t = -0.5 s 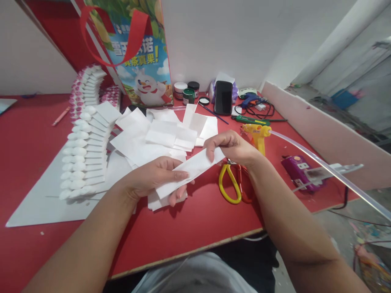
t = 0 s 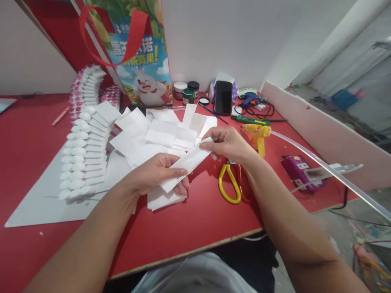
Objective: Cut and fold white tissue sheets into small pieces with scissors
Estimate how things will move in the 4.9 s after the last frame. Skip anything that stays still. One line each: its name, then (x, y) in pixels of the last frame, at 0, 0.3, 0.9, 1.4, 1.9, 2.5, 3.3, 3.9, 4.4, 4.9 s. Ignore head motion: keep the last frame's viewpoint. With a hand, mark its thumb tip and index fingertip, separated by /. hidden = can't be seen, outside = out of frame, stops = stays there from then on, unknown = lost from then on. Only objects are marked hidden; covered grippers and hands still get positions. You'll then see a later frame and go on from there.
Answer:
scissors with yellow and red handles: (232, 168) (232, 168) (233, 165) (237, 177) (212, 173) (210, 171) (243, 166) (232, 179) stops
white tissue sheet: (188, 164) (191, 156) (185, 148) (175, 136) (183, 143) (183, 142) (165, 144) (149, 138) stops
stack of white tissues: (206, 127) (206, 127) (206, 127) (206, 127) (206, 127) (206, 127) (206, 127) (207, 130) (239, 100) (221, 116)
left hand: (194, 171)/(188, 182) (192, 170)/(186, 175) (188, 160)/(185, 163) (182, 144)/(177, 153) (190, 153)/(179, 161) (190, 153)/(180, 162) (137, 136)/(153, 122) (178, 154)/(186, 135) (190, 169)/(194, 174) (185, 157)/(192, 149)
right hand: (198, 147)/(203, 145) (210, 128)/(215, 135) (238, 176)/(238, 165) (230, 189)/(226, 175) (202, 187)/(208, 172) (197, 181)/(205, 172) (240, 166)/(250, 167) (212, 146)/(212, 142) (246, 108)/(240, 112) (237, 118)/(234, 125)

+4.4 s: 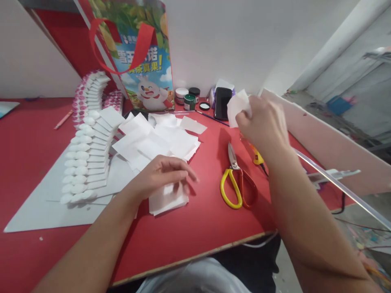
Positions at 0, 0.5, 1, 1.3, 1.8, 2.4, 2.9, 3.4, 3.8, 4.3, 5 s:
stack of white tissues: (239, 108) (224, 124) (201, 165) (205, 171) stops
white tissue sheet: hidden hidden hidden hidden (198, 160) (199, 163) (212, 134) (194, 144) (182, 137) (183, 142) (190, 143)
left hand: (193, 173)/(196, 179) (188, 162)/(194, 154) (190, 156)/(190, 152) (190, 157)/(192, 155) (188, 158)/(192, 154) (192, 160)/(193, 154) (196, 161)/(193, 144) (177, 153)/(175, 146) (171, 142)/(173, 145) (174, 144)/(157, 115) (175, 147)/(175, 136)
right hand: (246, 115)/(240, 118) (237, 125)/(234, 132) (206, 174)/(205, 164) (210, 176)/(207, 172) (203, 175)/(202, 170) (207, 175)/(203, 177) (226, 127)/(228, 130) (224, 121)/(224, 128) (206, 138)/(214, 110) (203, 143)/(198, 136) (206, 141)/(205, 135)

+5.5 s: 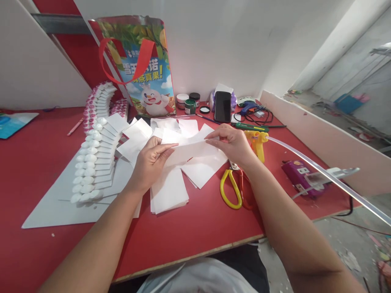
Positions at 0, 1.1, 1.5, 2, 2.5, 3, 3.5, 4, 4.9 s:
white tissue sheet: (190, 150) (189, 153) (186, 151) (188, 149) (194, 153) (185, 177) (187, 168) (193, 161) (190, 150)
left hand: (174, 149)/(179, 146) (174, 150)/(172, 148) (180, 153)/(175, 145) (181, 150)/(179, 148) (175, 164)/(178, 162) (183, 155)/(194, 173) (194, 172)/(193, 181) (194, 175)/(192, 178) (189, 159)/(191, 164)
right hand: (207, 140)/(206, 140) (202, 149)/(207, 144) (198, 151)/(200, 132) (201, 147)/(201, 145) (218, 146)/(218, 145) (213, 161)/(206, 167) (206, 136)/(201, 138) (202, 142)/(211, 145) (217, 146)/(224, 148)

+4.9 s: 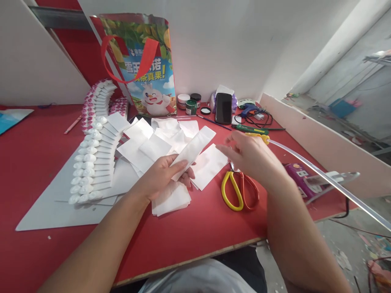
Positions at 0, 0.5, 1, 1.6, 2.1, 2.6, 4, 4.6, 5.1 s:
scissors with yellow and red handles: (236, 175) (235, 171) (229, 163) (206, 169) (205, 168) (207, 165) (231, 178) stops
white tissue sheet: (192, 151) (178, 139) (163, 129) (182, 139) (182, 140) (172, 157) (154, 146) stops
white tissue sheet: hidden hidden hidden hidden hidden hidden hidden (199, 161) (208, 145)
left hand: (192, 160)/(192, 166) (181, 153)/(184, 155) (171, 139)/(175, 145) (185, 149)/(180, 161) (184, 150)/(186, 161) (180, 149)/(185, 154) (172, 141)/(184, 143) (177, 143)/(188, 147) (204, 179)/(202, 147)
right hand: (219, 147)/(226, 149) (238, 183)/(239, 175) (223, 174)/(224, 165) (200, 185)/(206, 171) (196, 184)/(202, 170) (197, 173)/(207, 165) (198, 169)/(198, 172) (198, 166)/(193, 163) (218, 127)/(223, 133)

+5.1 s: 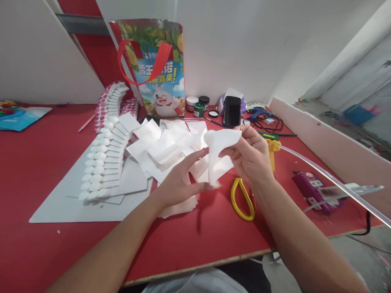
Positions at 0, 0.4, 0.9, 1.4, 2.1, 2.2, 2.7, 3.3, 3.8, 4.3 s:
white tissue sheet: (218, 149) (199, 148) (179, 156) (195, 157) (200, 156) (207, 167) (208, 167) (198, 155) (197, 153) (204, 154)
left hand: (212, 184)/(211, 150) (212, 197)/(206, 151) (182, 149)/(180, 141) (183, 149)/(183, 145) (181, 153)/(183, 147) (182, 158)/(186, 155) (175, 162)/(185, 163) (185, 155)/(182, 146) (183, 150)/(183, 155) (187, 159)/(186, 170)
right hand: (230, 132)/(234, 137) (216, 139)/(221, 143) (218, 134)/(211, 142) (211, 152)/(211, 147) (221, 148)/(221, 143) (224, 148)/(221, 145) (231, 143)/(228, 146) (216, 153)/(217, 145) (212, 152)/(208, 145) (224, 153)/(221, 149)

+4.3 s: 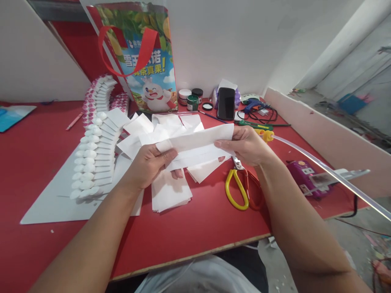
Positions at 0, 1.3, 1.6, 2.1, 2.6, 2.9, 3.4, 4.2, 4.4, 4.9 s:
scissors with yellow and red handles: (239, 173) (239, 173) (239, 173) (239, 173) (240, 171) (241, 168) (232, 167) (213, 172) (214, 172) (216, 170)
white tissue sheet: (197, 146) (188, 181) (185, 166) (192, 161) (183, 147) (177, 139) (167, 133) (185, 148) (186, 148) (174, 162)
left hand: (179, 153)/(179, 164) (198, 176)/(193, 187) (196, 165)/(189, 177) (198, 171)/(191, 174) (188, 155)/(185, 159) (183, 149)/(181, 155) (175, 141)/(173, 148) (192, 157)/(188, 161) (192, 157)/(188, 162) (188, 155)/(187, 159)
right hand: (216, 145)/(213, 141) (209, 167)/(205, 170) (207, 139)/(204, 137) (204, 140)/(213, 143) (241, 181)/(246, 176) (245, 182)/(246, 173) (226, 173)/(225, 169) (200, 189)/(210, 175) (201, 189)/(211, 175) (198, 181)/(212, 174)

